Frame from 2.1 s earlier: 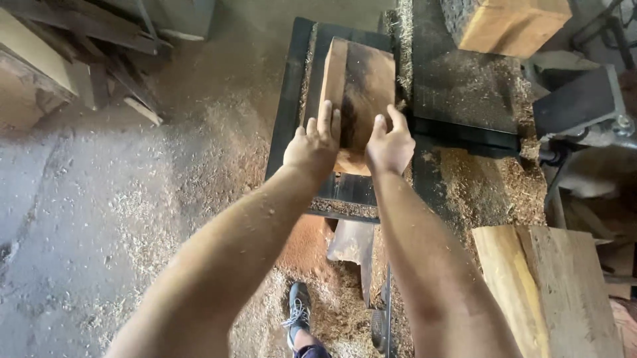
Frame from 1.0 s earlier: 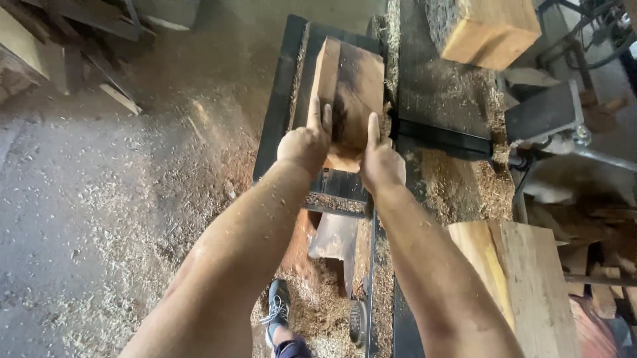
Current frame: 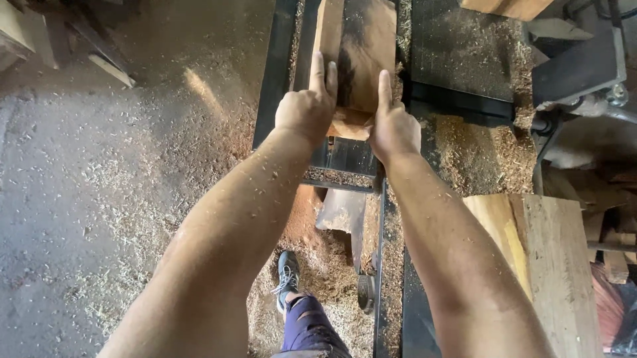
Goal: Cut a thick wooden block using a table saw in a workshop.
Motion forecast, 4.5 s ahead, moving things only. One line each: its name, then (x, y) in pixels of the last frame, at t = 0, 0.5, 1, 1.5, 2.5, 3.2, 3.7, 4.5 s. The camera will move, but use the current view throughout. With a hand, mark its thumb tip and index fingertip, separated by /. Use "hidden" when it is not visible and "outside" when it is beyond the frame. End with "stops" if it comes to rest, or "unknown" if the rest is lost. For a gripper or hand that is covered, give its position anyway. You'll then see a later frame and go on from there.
thick wooden block with dark streak: (356, 58) (355, 56) (354, 54) (353, 48) (351, 38) (351, 30) (353, 25) (353, 8)
left hand: (314, 99)/(331, 66) (316, 94)/(330, 64) (316, 91)/(330, 59) (323, 91)/(331, 59) (322, 82)/(331, 49) (323, 74)/(332, 41) (324, 67)/(333, 34) (331, 54)/(334, 20)
right hand: (386, 127)/(387, 72) (382, 119)/(387, 67) (388, 119)/(386, 63) (373, 119)/(386, 63) (373, 111)/(388, 53) (373, 105)/(385, 45) (375, 97)/(388, 37) (375, 85)/(389, 26)

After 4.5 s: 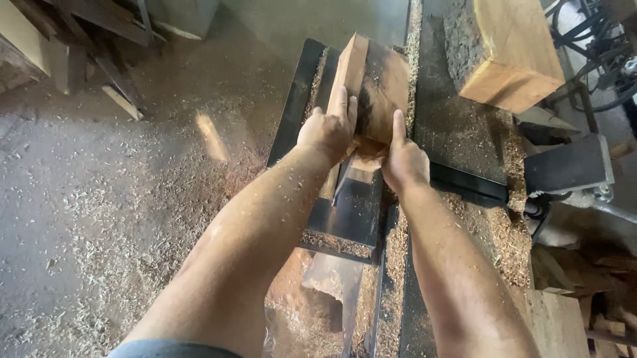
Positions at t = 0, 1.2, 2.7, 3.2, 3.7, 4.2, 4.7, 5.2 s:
thick wooden block with dark streak: (370, 94) (373, 81) (364, 162) (374, 166) (370, 186) (333, 293) (328, 303) (251, 276)
left hand: (344, 130)/(351, 101) (352, 119)/(355, 86) (325, 197)/(339, 168) (354, 204)/(341, 171) (340, 215)/(323, 194) outside/(276, 307) outside/(274, 326) (178, 343)/(200, 301)
right hand: (385, 164)/(403, 115) (385, 144)/(404, 97) (375, 229)/(392, 179) (385, 213)/(394, 185) (384, 226)/(390, 212) outside/(352, 340) outside/(366, 338) outside/(290, 321)

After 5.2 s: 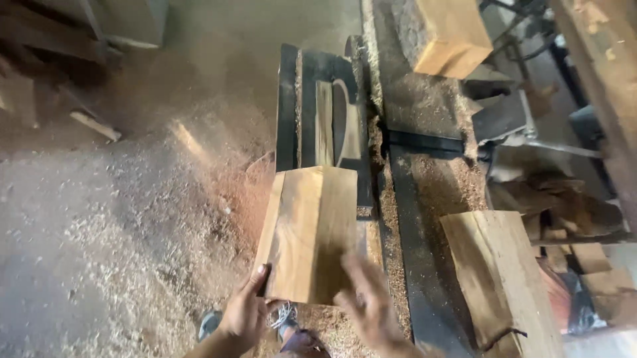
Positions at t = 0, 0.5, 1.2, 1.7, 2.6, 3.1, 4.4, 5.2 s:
thick wooden block with dark streak: (309, 236) (296, 231) (256, 225) (222, 231) (289, 244) (322, 233) (339, 244) (353, 240)
left hand: (265, 296)/(269, 266) (246, 268)/(270, 269) (205, 247)/(219, 248) (176, 228)/(202, 239) (245, 209)/(245, 224) (315, 177)/(301, 195) (309, 245)/(307, 257) (325, 235)/(316, 238)
right hand: (340, 291)/(348, 252) (331, 288)/(333, 257) (287, 257)/(280, 223) (279, 229)/(260, 178) (333, 287)/(344, 252) (353, 269)/(350, 271) (362, 287)/(361, 297) (362, 320)/(392, 269)

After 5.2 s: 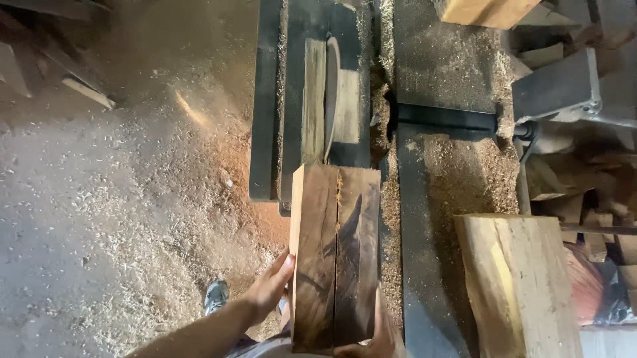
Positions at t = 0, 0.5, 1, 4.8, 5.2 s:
thick wooden block with dark streak: (335, 255) (337, 249) (339, 240) (343, 201) (338, 207)
left hand: (292, 258)/(291, 249) (296, 250)/(290, 245) (296, 238)/(293, 233) (317, 235)/(295, 205) (314, 236)/(292, 206)
right hand: (337, 350)/(383, 286) (339, 340)/(385, 277) (342, 335)/(385, 275) unknown

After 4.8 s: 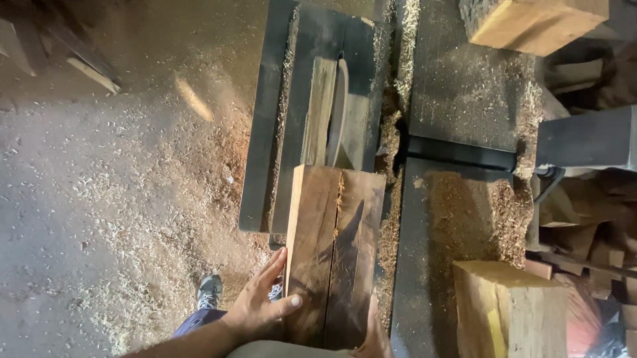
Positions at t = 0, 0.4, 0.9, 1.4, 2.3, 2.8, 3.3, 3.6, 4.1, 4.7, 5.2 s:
thick wooden block with dark streak: (332, 256) (326, 262) (303, 271) (319, 254) (327, 221) (328, 220) (324, 220) (312, 241) (320, 298) (328, 288) (331, 298)
left hand: (298, 300)/(282, 250) (292, 307)/(277, 256) (265, 318)/(258, 251) (274, 206)/(280, 165) (293, 154)/(302, 131) (295, 155)/(303, 134) (289, 164)/(298, 144) (271, 207)/(277, 159) outside/(294, 347) (290, 350)/(303, 320) (307, 336)/(308, 311)

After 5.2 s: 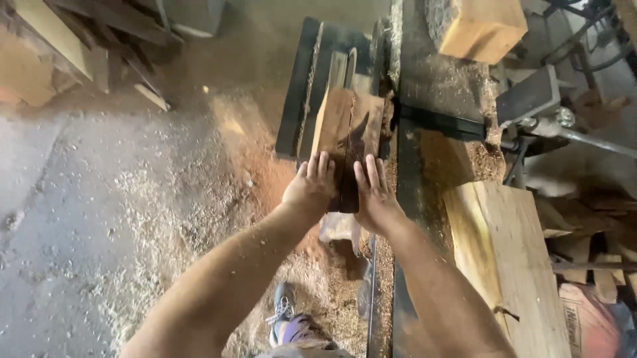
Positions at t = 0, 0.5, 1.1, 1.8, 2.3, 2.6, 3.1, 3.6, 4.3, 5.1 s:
thick wooden block with dark streak: (347, 149) (346, 145) (349, 137) (348, 127) (349, 118) (351, 107) (352, 97) (355, 85) (354, 74) (356, 56)
left hand: (328, 192)/(330, 164) (331, 191)/(330, 163) (329, 177)/(332, 153) (331, 167)/(333, 144) (333, 156)/(334, 132) (332, 148)/(335, 126) (329, 136)/(337, 114) (333, 123)/(339, 100) (334, 112)/(340, 90) (333, 93)/(336, 68)
right hand: (362, 211)/(356, 162) (364, 211)/(358, 161) (365, 200)/(358, 152) (364, 191)/(358, 142) (360, 181)/(359, 131) (359, 176)/(359, 123) (361, 161)/(362, 112) (365, 149)/(365, 101) (366, 138)/(365, 89) (369, 115)/(368, 70)

